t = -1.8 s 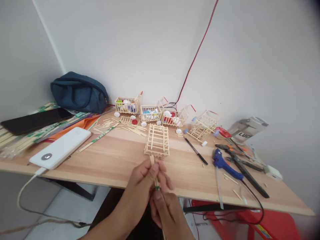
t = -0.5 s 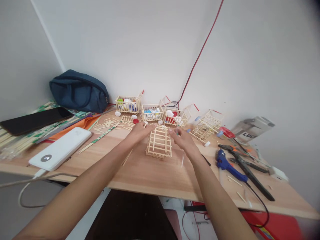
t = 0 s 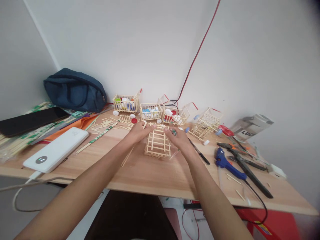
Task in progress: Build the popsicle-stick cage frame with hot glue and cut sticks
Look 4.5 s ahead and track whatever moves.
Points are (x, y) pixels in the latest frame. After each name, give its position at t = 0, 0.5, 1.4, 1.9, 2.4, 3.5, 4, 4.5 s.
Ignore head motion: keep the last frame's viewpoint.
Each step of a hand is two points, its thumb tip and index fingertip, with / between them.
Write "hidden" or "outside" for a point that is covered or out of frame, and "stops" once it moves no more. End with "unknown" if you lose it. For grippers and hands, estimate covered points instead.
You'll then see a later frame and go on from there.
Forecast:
long wooden chopstick: (128, 155) (129, 156) (129, 159) (131, 149) (146, 122) (145, 129) (127, 156) (133, 156)
long wooden chopstick: (130, 155) (130, 157) (130, 159) (133, 150) (147, 123) (146, 129) (128, 157) (135, 157)
clear and green chopstick wrapper: (174, 134) (175, 138) (175, 147) (180, 139) (174, 130) (176, 140) (175, 146) (178, 144)
left hand: (157, 127)/(148, 130) (156, 134)/(149, 133) (157, 144)/(148, 139) (154, 129)/(147, 131) (156, 126)/(150, 126) (157, 134)/(150, 131) (157, 142)/(150, 135) (162, 139)/(153, 136)
right hand: (166, 128)/(169, 135) (165, 134)/(167, 136) (164, 146)/(166, 136) (171, 135)/(170, 134) (165, 127)/(166, 128) (167, 137)/(169, 131) (165, 142)/(169, 135) (169, 142)/(167, 138)

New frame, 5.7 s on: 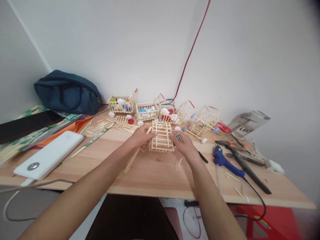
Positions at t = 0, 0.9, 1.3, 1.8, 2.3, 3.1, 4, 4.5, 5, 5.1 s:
long wooden chopstick: (135, 153) (129, 162) (130, 146) (161, 156) (189, 160) (187, 160) (188, 162) stops
long wooden chopstick: (137, 153) (131, 163) (132, 147) (164, 155) (192, 154) (212, 151) (215, 118) (204, 121) (201, 122) (201, 122)
clear and green chopstick wrapper: (179, 138) (178, 145) (193, 144) (186, 150) stops
left hand: (160, 133)/(153, 133) (158, 141)/(151, 139) (141, 122)/(145, 123) (165, 130)/(167, 131) (188, 161)/(191, 161) (178, 175)/(179, 174) (178, 175)/(179, 178) stops
right hand: (170, 133)/(168, 135) (169, 142)/(168, 139) (186, 139)/(184, 144) (172, 156)/(166, 156) (189, 156)/(188, 163) (211, 144)/(210, 149) (223, 105)/(227, 108) (213, 116)/(211, 120) (210, 119)/(210, 121) (210, 119)/(210, 122)

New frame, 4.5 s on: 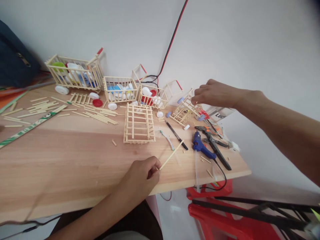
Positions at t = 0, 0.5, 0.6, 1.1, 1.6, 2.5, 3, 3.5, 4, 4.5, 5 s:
long wooden chopstick: (170, 157) (170, 156) (170, 156) (170, 156) (170, 156) (169, 156) (170, 155) (169, 163) (146, 166) (146, 165) (145, 164)
long wooden chopstick: (188, 107) (185, 108) (185, 108) (186, 108) (186, 110) (187, 111) (193, 109) (191, 117) (147, 132) (146, 127) hidden
left hand: (157, 172)/(158, 176) (157, 171)/(158, 175) (157, 172)/(158, 175) (157, 172)/(158, 176) (157, 172)/(158, 177) (157, 173)/(157, 176) (156, 172)/(157, 175) (152, 181)/(155, 182) (128, 188)/(128, 193) (125, 187)/(124, 194) (125, 183)/(123, 193)
right hand: (198, 102)/(196, 106) (195, 104)/(194, 107) (195, 104)/(194, 108) (196, 103)/(196, 109) (197, 105)/(197, 110) (196, 109)/(198, 111) (203, 102)/(207, 106) (212, 109)/(208, 111) (151, 114)/(155, 118) (146, 109)/(148, 114) unknown

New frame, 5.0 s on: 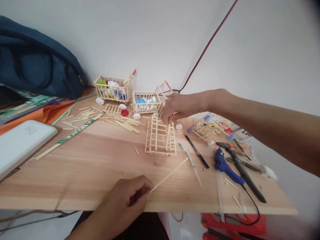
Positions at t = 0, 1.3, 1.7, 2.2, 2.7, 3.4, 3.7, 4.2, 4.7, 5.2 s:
long wooden chopstick: (167, 177) (167, 175) (167, 175) (167, 175) (166, 173) (156, 168) (124, 129) (115, 134) (112, 138) (112, 138)
long wooden chopstick: hidden (169, 135) (169, 135) (170, 134) (167, 134) (168, 135) (176, 136) (173, 158) (171, 177) (173, 185)
left hand: (149, 193)/(146, 203) (151, 192)/(145, 205) (149, 193)/(145, 203) (149, 191)/(146, 202) (149, 191)/(147, 201) (145, 185)/(143, 191) (117, 144)/(118, 143) (104, 143)/(106, 140) (171, 184)/(170, 181) (168, 189)/(168, 192)

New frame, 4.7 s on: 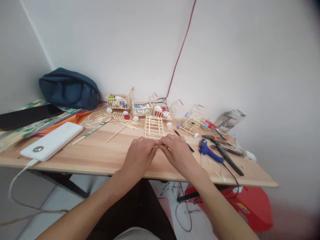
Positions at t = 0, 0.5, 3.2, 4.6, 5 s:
long wooden chopstick: (158, 145) (160, 152) (150, 148) (169, 151) (169, 151)
black cutting pliers: (225, 154) (225, 154) hidden (169, 176) (169, 175)
left hand: (157, 148)/(158, 149) (157, 154)/(158, 158) (146, 157)/(144, 162) (153, 161)/(156, 163) (153, 160)/(155, 163)
right hand: (159, 144)/(159, 149) (162, 152)/(160, 152) unknown

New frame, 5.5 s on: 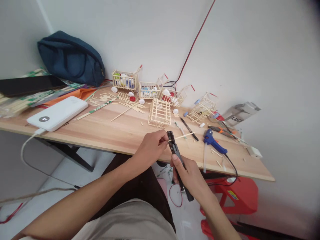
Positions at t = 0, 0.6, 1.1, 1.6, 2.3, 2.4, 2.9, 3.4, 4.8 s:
long wooden chopstick: (181, 137) (181, 135) (179, 132) (179, 114) (180, 120) (181, 124) (184, 128) (180, 145) (173, 135)
black cutting pliers: (178, 160) (181, 156) (180, 152) (180, 134) (180, 141) (183, 143) (184, 148) (184, 164) (189, 189)
left hand: (165, 144)/(166, 147) (168, 139)/(167, 144) (167, 135)/(167, 140) (170, 156)/(164, 144) (181, 175)/(183, 162) (181, 179)/(180, 172) (168, 132)/(168, 137) (166, 148)/(162, 154) (169, 138)/(167, 143)
right hand: (172, 155)/(171, 167) (177, 149)/(177, 167) (176, 145)/(177, 163) (180, 132)/(169, 146) (171, 142)/(170, 153) (175, 143)/(173, 157) (177, 150)/(180, 165) (177, 163)/(183, 180) (195, 193)/(177, 198)

